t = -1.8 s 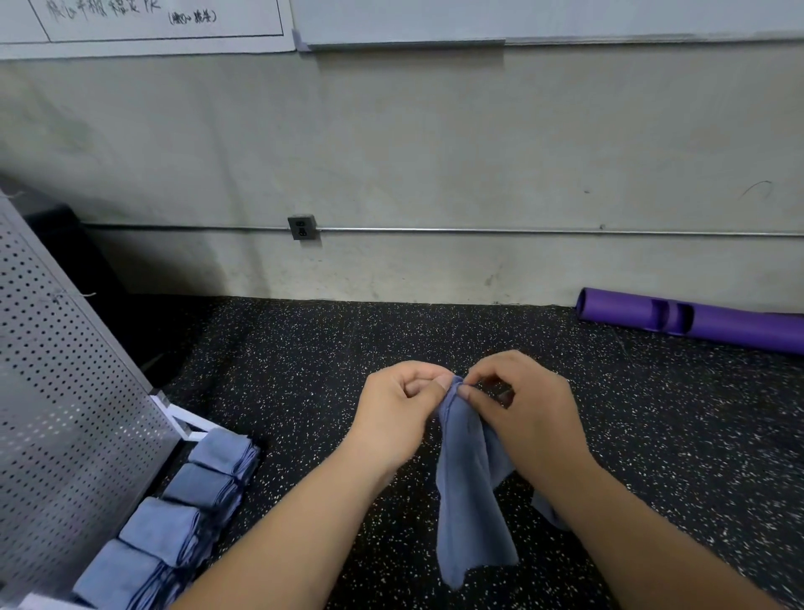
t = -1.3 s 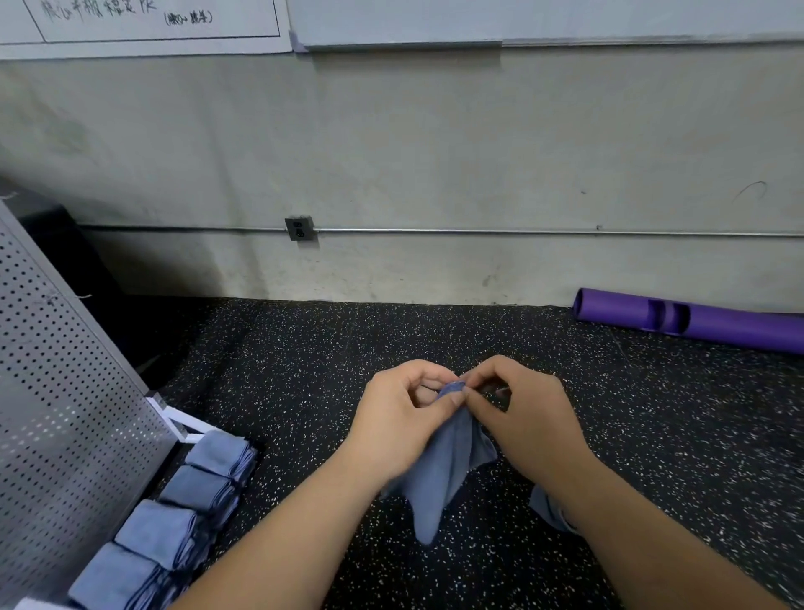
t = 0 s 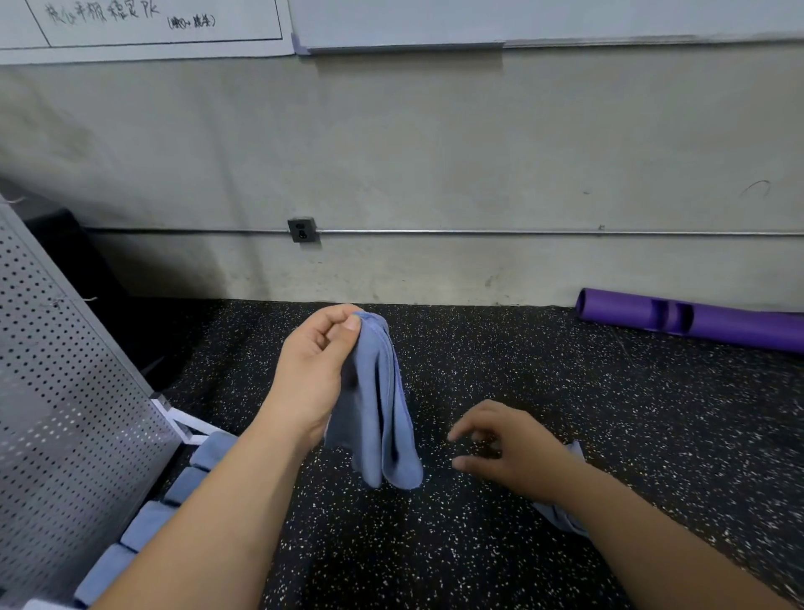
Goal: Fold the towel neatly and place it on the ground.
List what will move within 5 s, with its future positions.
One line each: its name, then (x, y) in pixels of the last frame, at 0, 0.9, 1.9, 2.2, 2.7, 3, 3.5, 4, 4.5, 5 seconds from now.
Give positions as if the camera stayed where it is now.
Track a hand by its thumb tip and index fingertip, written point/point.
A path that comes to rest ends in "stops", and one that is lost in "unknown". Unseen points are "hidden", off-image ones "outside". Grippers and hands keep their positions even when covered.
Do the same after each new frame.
blue towel: (374, 402) (424, 415) (480, 419) (487, 424) (488, 430) (486, 431) (497, 451) (483, 418) (494, 447) (503, 482)
left hand: (357, 321)/(366, 318) (312, 340)/(316, 324) (343, 351)/(352, 353) (341, 342)/(344, 348) (352, 350)/(359, 357) (349, 349)/(354, 364) (363, 357)/(366, 363) (352, 353)/(358, 360) (370, 367)/(381, 375) (428, 371)/(437, 378)
right hand: (454, 465)/(452, 443) (542, 403)/(542, 403) (627, 359)/(628, 358) (640, 361)/(639, 362) (650, 361)/(653, 357) (636, 363)/(639, 362) (632, 361)/(631, 363) (640, 373)/(644, 365) (614, 369)/(622, 369) (563, 372)/(569, 376)

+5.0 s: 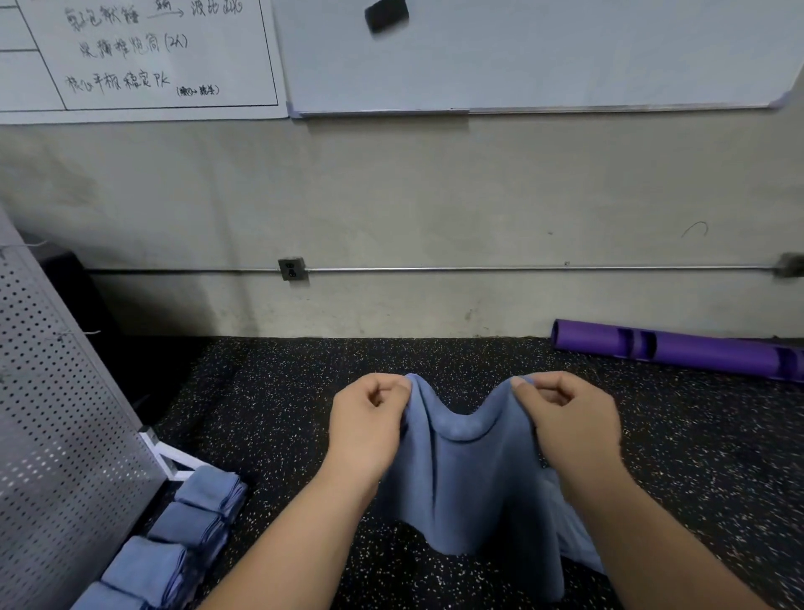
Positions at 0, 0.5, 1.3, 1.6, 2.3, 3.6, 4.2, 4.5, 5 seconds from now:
blue towel: (469, 478) (455, 472) (461, 468) (495, 477) (511, 457) (463, 469) (468, 463) (489, 498) (455, 470)
left hand: (403, 384)/(411, 390) (447, 408)/(451, 404) (417, 416)/(438, 390) (448, 434)/(454, 412) (466, 457)/(470, 443) (418, 417)/(410, 408) (394, 412)/(385, 414) (478, 445)/(476, 402) (457, 403)/(461, 389)
right hand: (516, 382)/(521, 384) (464, 402)/(459, 396) (481, 399)/(472, 386) (502, 395)/(491, 386) (536, 385)/(524, 375) (524, 408)/(517, 397) (505, 410)/(500, 389) (477, 437)/(481, 417) (474, 477)/(488, 457)

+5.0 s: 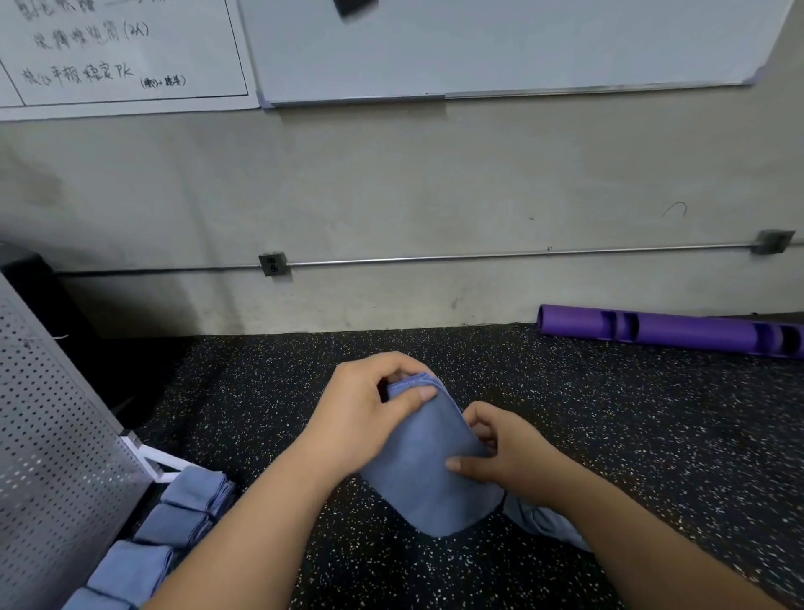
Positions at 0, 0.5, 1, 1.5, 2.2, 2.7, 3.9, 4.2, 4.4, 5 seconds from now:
blue towel: (427, 459) (386, 405) (418, 405) (452, 426) (433, 425) (429, 426) (441, 437) (435, 388) (448, 396) (440, 411)
left hand: (427, 392)/(430, 378) (315, 329)/(316, 323) (318, 342)/(334, 342) (457, 393)/(452, 385) (424, 370)/(426, 381) (424, 367)/(421, 383) (418, 377)/(424, 385) (329, 318)/(345, 351) (371, 360)/(367, 355) (337, 388)/(328, 386)
right hand: (448, 465)/(463, 444) (461, 421)/(465, 406) (501, 373)/(498, 354) (480, 393)/(472, 369) (490, 358)/(485, 347) (477, 356)/(471, 351) (480, 360)/(474, 345) (544, 340)/(540, 333) (557, 340)/(552, 331) (545, 373)/(542, 359)

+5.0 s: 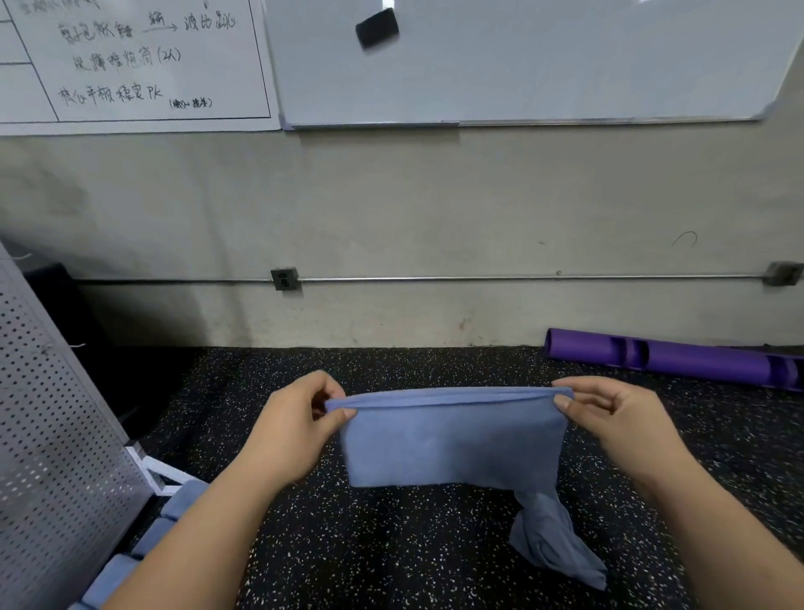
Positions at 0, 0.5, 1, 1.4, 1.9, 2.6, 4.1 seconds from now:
blue towel: (452, 436) (457, 438) (441, 423) (460, 423) (466, 423) (461, 418) (456, 419)
left hand: (350, 409)/(342, 406) (343, 368)/(347, 360) (349, 391)/(360, 380) (369, 431)/(376, 365) (371, 441)/(371, 385) (360, 392)/(366, 399) (378, 399)/(362, 365)
right hand: (559, 402)/(556, 387) (567, 371)/(555, 362) (531, 424)/(522, 387) (547, 412)/(543, 391) (560, 444)/(550, 396) (559, 406)/(545, 409) (527, 393)/(548, 370)

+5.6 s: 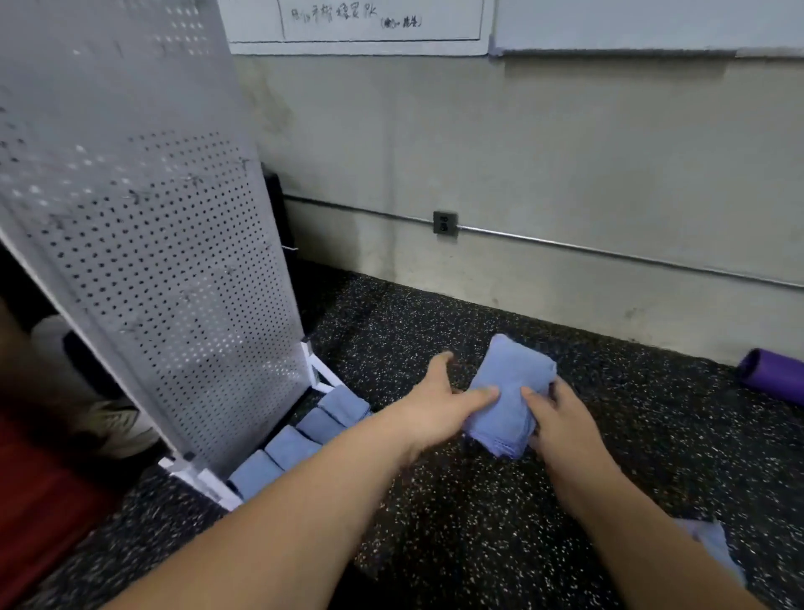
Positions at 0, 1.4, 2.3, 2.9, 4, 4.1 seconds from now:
blue towel: (509, 396) (314, 419) stops
blue towel: (710, 543) hidden (715, 543) (763, 489) (680, 540) (674, 529)
left hand: (495, 386)/(460, 353) (325, 435)/(301, 404) (655, 560)/(653, 508) (699, 462)/(700, 436) (605, 457)/(572, 450) (612, 446)/(574, 427)
right hand: (524, 390)/(522, 368) (335, 414)/(337, 395) (688, 609)/(687, 584) (736, 447)/(721, 434) (772, 447)/(777, 431) (769, 441)/(775, 419)

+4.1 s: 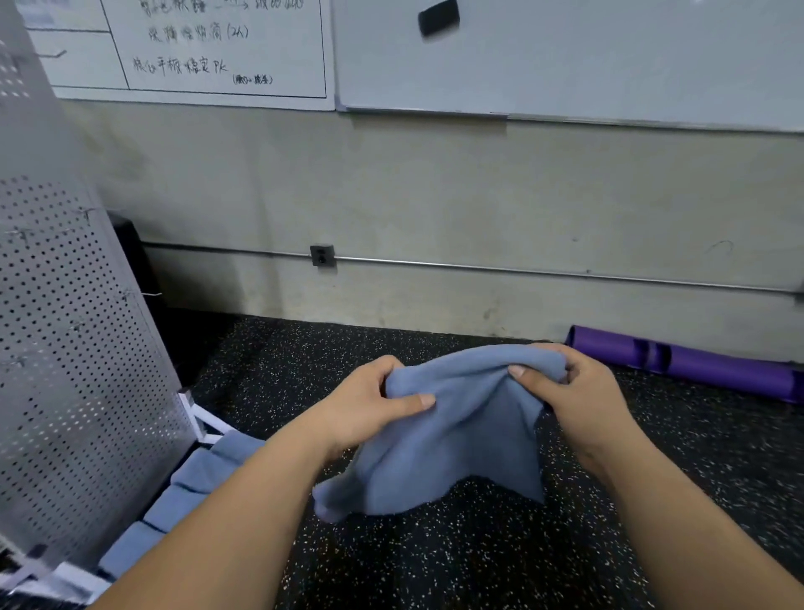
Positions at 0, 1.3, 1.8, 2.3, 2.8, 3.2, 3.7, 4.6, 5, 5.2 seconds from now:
blue towel: (446, 430) (487, 447) (438, 446) (451, 468) (460, 467) (482, 447) (430, 473) (444, 466) (456, 492) (467, 488)
left hand: (432, 399)/(409, 394) (396, 420)/(377, 421) (367, 383)/(346, 403) (436, 405)/(440, 402) (427, 425)/(419, 426) (390, 418)/(383, 423) (433, 393)/(438, 389) (448, 409)/(464, 393) (457, 398)/(460, 400) (459, 402)/(459, 401)
right hand: (517, 370)/(517, 355) (641, 367)/(641, 365) (603, 373)/(599, 371) (459, 406)/(452, 387) (519, 387)/(516, 386) (571, 391)/(569, 391) (476, 401)/(472, 387) (462, 416)/(457, 388) (477, 401)/(468, 383) (468, 402)/(467, 388)

